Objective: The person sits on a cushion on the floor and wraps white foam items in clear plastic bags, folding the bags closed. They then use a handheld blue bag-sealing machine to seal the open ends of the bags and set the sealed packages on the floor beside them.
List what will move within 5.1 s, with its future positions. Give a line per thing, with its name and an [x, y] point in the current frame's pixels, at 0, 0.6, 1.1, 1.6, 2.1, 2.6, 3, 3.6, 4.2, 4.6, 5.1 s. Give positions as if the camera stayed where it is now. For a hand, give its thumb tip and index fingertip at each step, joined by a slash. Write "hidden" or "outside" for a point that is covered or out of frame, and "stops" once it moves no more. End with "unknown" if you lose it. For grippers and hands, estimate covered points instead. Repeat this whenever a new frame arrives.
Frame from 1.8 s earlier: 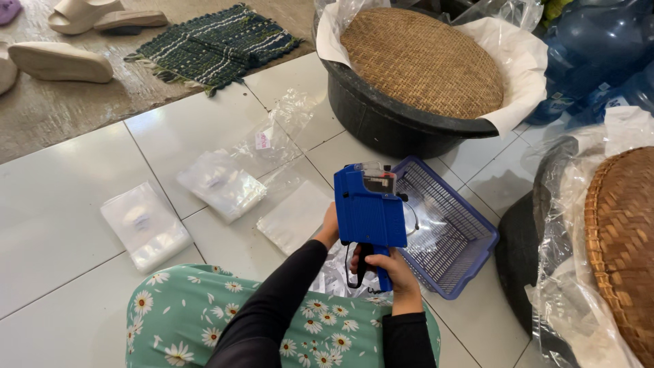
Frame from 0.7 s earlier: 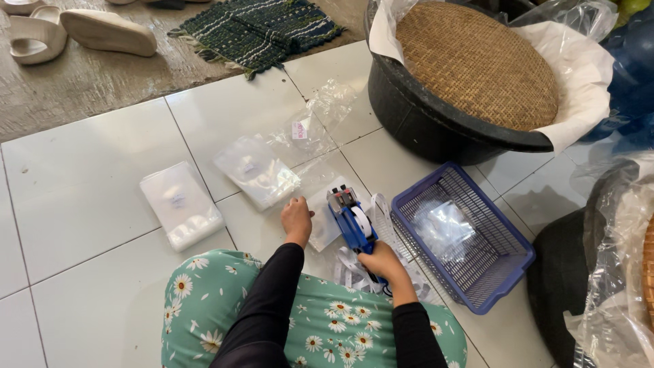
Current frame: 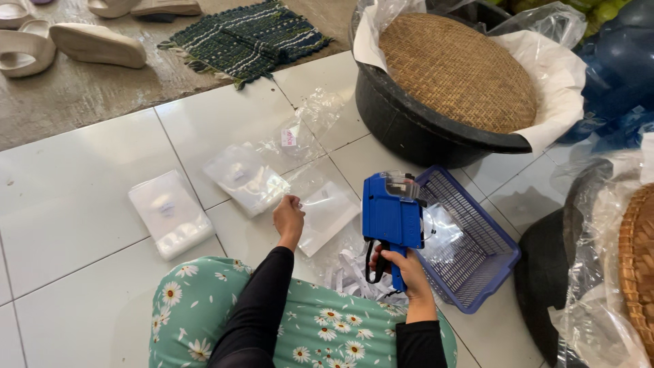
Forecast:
blue price label gun: [392, 216] [397, 216] [350, 222] [343, 232] [370, 228] [373, 220] [373, 219] [397, 214] [375, 215] [359, 225] [343, 226]
clear plastic bag: [325, 202] [436, 228] [433, 229] [433, 229] [433, 229] [433, 229] [433, 229] hidden hidden hidden hidden
clear plastic bag: hidden [315, 219] [315, 219] [315, 219] [315, 219] [318, 215] [316, 208] [434, 220] [433, 229] stops
left hand: [297, 199]/[299, 200] [374, 204]/[370, 194] [301, 219]/[294, 200] [301, 219]/[298, 206] [297, 210]/[288, 208] [299, 216]/[290, 209] [289, 202]/[289, 202] [365, 205]/[365, 204] [309, 213]/[302, 200] [309, 227]/[302, 203] [307, 231]/[303, 209]
right hand: [384, 251]/[377, 247] [391, 257]/[382, 249] [358, 259]/[360, 262] [358, 267]/[362, 264] [375, 265]/[376, 259] [374, 259]/[373, 252] [371, 259]/[371, 251] [390, 263]/[378, 248] [372, 253]/[371, 248] [365, 262]/[366, 262] [357, 262]/[360, 261]

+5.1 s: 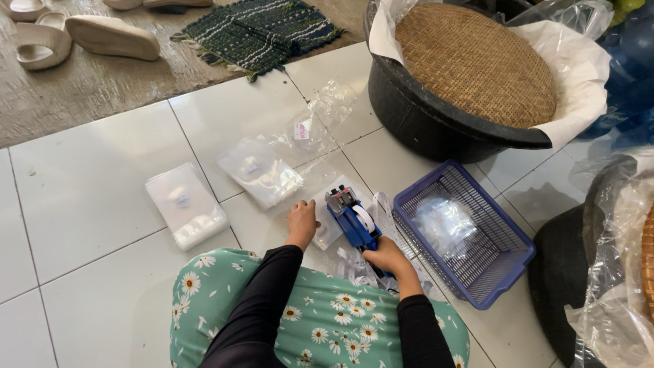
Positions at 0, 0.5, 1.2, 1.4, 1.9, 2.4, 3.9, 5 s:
blue price label gun: [354, 220] [377, 236] [409, 212] [413, 214] [375, 213] [352, 219] [401, 217] [360, 219]
clear plastic bag: [327, 213] [332, 209] [384, 195] [451, 215] [444, 226] [444, 226] hidden hidden
clear plastic bag: hidden hidden [327, 211] [327, 211] [327, 211] [327, 211] [445, 219] [446, 225]
left hand: [317, 224]/[314, 203] [312, 213]/[304, 203] [362, 202]/[362, 206] [399, 208]/[398, 211] [310, 214]/[303, 197] [312, 214]/[308, 204] [381, 224]/[387, 213] [313, 215]/[307, 202]
right hand: [367, 256]/[371, 255] [391, 272]/[394, 270] [399, 261]/[390, 245] [403, 263]/[393, 246] [377, 250]/[379, 250] [365, 254]/[369, 251] [397, 262]/[393, 249] [370, 256]/[374, 256]

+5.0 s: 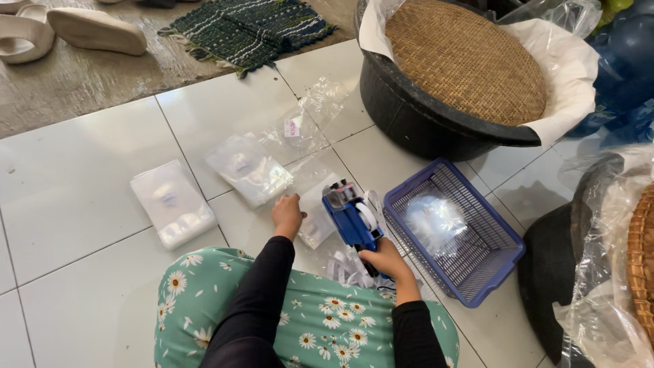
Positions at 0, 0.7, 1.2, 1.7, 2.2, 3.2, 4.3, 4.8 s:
blue price label gun: [352, 217] [362, 238] [378, 215] [382, 213] [383, 211] [366, 217] [369, 238] [388, 214]
clear plastic bag: [316, 213] [316, 213] [321, 208] [322, 206] [343, 193] [436, 224] stops
clear plastic bag: hidden hidden hidden hidden hidden [323, 209] [323, 209] [324, 195]
left hand: [304, 214]/[298, 200] [303, 213]/[295, 202] [295, 200]/[293, 200] [308, 195]/[297, 194] [325, 186]/[325, 188] [309, 215]/[299, 198] [307, 213]/[297, 199] [297, 187]/[297, 189]
right hand: [362, 254]/[366, 254] [380, 272]/[387, 262] [381, 258]/[381, 244] [381, 255]/[379, 241] [382, 255]/[379, 241] [371, 254]/[375, 255] [385, 272]/[389, 267] [387, 255]/[384, 247]

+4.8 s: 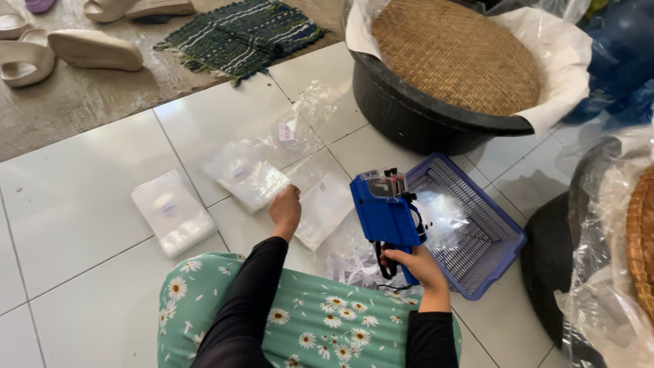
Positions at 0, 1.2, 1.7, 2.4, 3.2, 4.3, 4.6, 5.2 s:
blue price label gun: [387, 212] [374, 210] [371, 219] [369, 219] [358, 219] [382, 213] [388, 212] [407, 210]
clear plastic bag: [323, 196] [436, 216] [436, 216] [436, 216] [436, 216] [436, 216] [436, 216] hidden
clear plastic bag: hidden [321, 209] [321, 209] [321, 209] [321, 209] [325, 203] [330, 191] [401, 193]
left hand: [296, 190]/[297, 191] [309, 215]/[295, 194] [310, 203]/[301, 195] [341, 241]/[319, 196] [313, 207]/[306, 194] [303, 198]/[304, 200] [308, 189]/[310, 190] [369, 188]/[364, 179]
right hand: [388, 252]/[385, 244] [377, 250]/[376, 242] [378, 254]/[379, 251] [379, 254]/[380, 252] [372, 254]/[375, 250] [386, 255]/[386, 247] [389, 254]/[386, 246] [401, 253]/[397, 242]

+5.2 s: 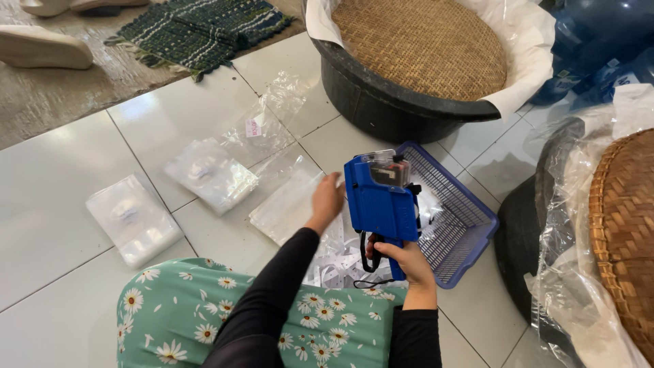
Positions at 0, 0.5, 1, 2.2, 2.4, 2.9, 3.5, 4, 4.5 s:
blue price label gun: [381, 201] [343, 208] [328, 214] [364, 204] [371, 200] [396, 198] [341, 204] [330, 208] [342, 226]
clear plastic bag: [376, 184] [415, 205] [415, 205] [415, 205] [415, 205] hidden hidden hidden hidden
clear plastic bag: [285, 208] [285, 208] [285, 208] [297, 201] [297, 188] [399, 179] [410, 205] stops
left hand: [345, 181]/[339, 171] [283, 216]/[273, 202] [288, 214]/[284, 202] [270, 196]/[271, 198] [272, 188]/[273, 188] [358, 175]/[357, 176] [286, 213]/[276, 195] [292, 215]/[283, 200] [287, 215]/[277, 200]
right hand: [377, 246]/[373, 234] [349, 244]/[352, 243] [340, 247]/[346, 248] [366, 243]/[365, 238] [367, 241]/[365, 235] [385, 239]/[379, 230] [345, 235]/[348, 238] [345, 240]/[349, 241] [360, 258]/[365, 255]

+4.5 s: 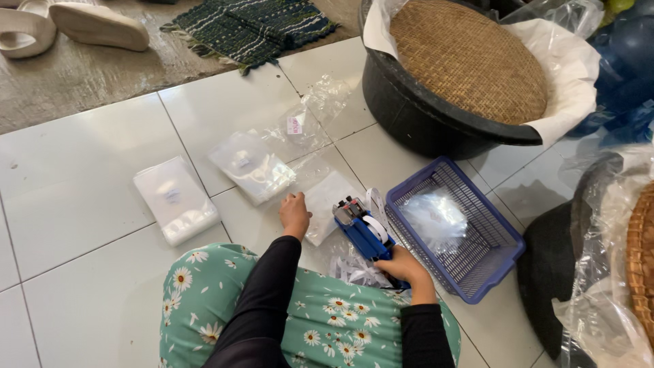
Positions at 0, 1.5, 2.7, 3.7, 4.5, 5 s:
blue price label gun: [363, 231] [415, 211] [364, 235] [454, 209] [363, 211] [346, 214]
clear plastic bag: [326, 205] [364, 185] [436, 218] hidden hidden hidden
clear plastic bag: hidden hidden [326, 206] [398, 172] [433, 220] [433, 220]
left hand: [310, 214]/[302, 198] [341, 178]/[344, 168] [304, 207]/[299, 198] [368, 184]/[367, 184] [302, 213]/[292, 196] [304, 214]/[300, 200]
right hand: [377, 265]/[382, 263] [408, 251]/[405, 242] [379, 269]/[383, 266] [430, 246]/[427, 237] [368, 245]/[371, 245] [359, 248]/[364, 246]

